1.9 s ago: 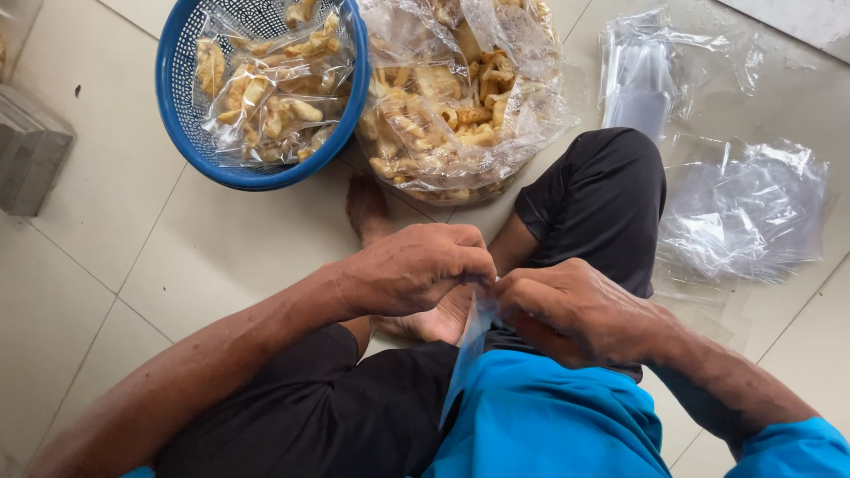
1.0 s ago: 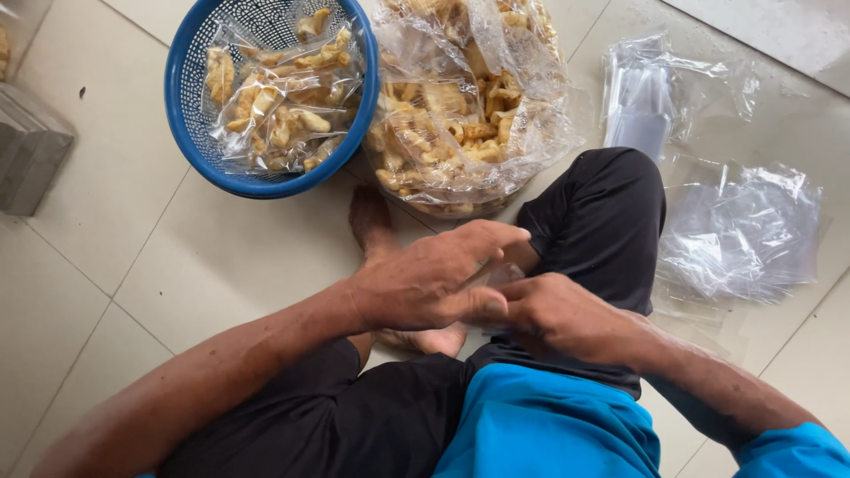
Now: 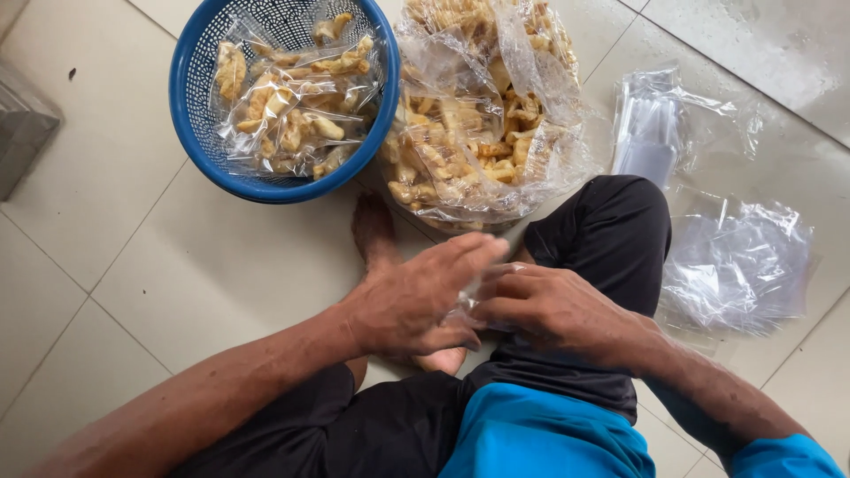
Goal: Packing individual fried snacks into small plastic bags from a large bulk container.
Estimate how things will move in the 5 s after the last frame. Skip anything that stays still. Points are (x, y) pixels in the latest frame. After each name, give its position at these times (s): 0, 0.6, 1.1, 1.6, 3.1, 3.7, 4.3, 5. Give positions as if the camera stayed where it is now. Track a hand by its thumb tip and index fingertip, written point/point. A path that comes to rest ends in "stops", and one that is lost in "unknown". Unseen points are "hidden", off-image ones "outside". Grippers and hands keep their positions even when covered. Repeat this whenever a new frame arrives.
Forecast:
small clear plastic bag: (475, 299) (468, 269) (465, 230) (468, 223) (486, 249) (466, 270) (472, 252) (461, 236)
pale puffy fried snack: hidden hidden hidden (504, 83) (505, 239) (460, 275) (473, 258) (464, 239)
left hand: (477, 343)/(499, 242) (441, 274)/(454, 286) (436, 232)/(432, 244) (428, 220)/(426, 230) (467, 233)/(484, 242) (474, 235)/(482, 244) (465, 259)/(470, 258) (434, 247)/(445, 248)
right hand: (495, 318)/(476, 317) (498, 293)/(486, 265) (493, 81)/(504, 66) (499, 84)/(511, 88) (507, 255)/(515, 221) (501, 274)/(487, 276) (487, 278)/(483, 256) (481, 118)/(484, 110)

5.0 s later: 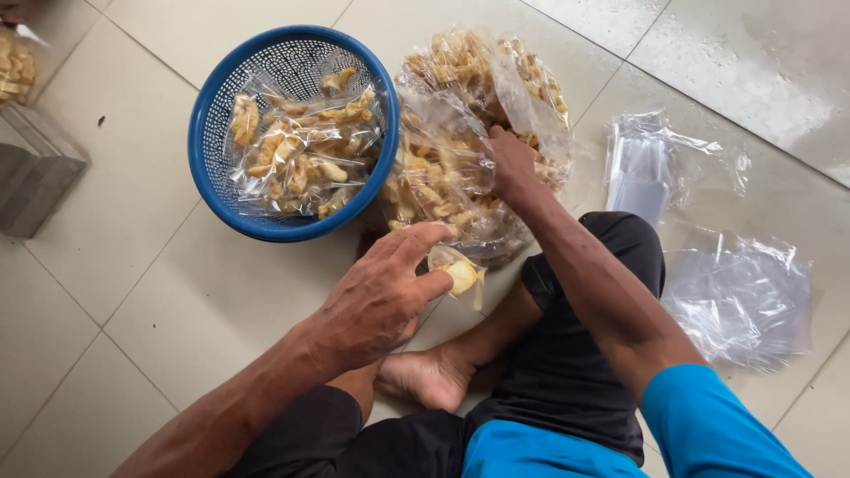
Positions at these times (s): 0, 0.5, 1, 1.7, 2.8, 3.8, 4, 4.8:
small clear plastic bag: (458, 274) (452, 271) (466, 275) (459, 304) (315, 165) (337, 156) stops
pale puffy fried snack: (461, 276) (455, 274) (466, 274) (453, 318) (342, 166) (351, 155) stops
golden fried snack piece: hidden hidden (533, 190) (486, 289) (287, 165) (323, 163) stops
blue perforated plastic basket: (294, 133) (294, 133) (294, 133) (294, 133) (294, 133) (292, 97) (294, 109) (317, 109)
left hand: (433, 284)/(443, 285) (438, 283)/(444, 281) (443, 270)/(449, 278) (455, 295)/(467, 291) (283, 162)/(266, 137) (289, 204)/(279, 173) (331, 196)/(322, 155) (505, 293)/(531, 256)
right hand: (478, 156)/(482, 149) (481, 170)/(485, 129) (554, 202)/(556, 185) (529, 302)/(493, 278) (517, 264)/(517, 240) (722, 273)/(731, 262) (691, 276)/(748, 262) (763, 287)/(759, 288)

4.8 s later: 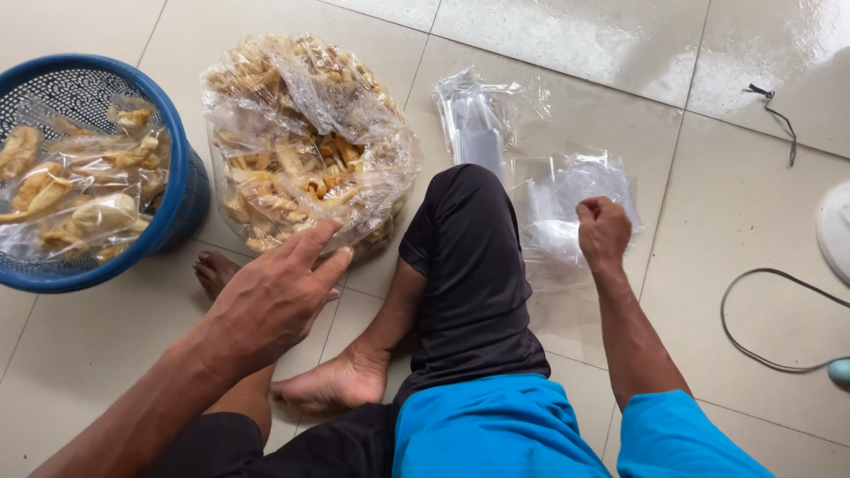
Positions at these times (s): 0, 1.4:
small clear plastic bag: (564, 236) (285, 241)
left hand: (333, 292)/(343, 251) (307, 249)/(295, 245)
right hand: (582, 207)/(580, 209) (311, 268)/(297, 232)

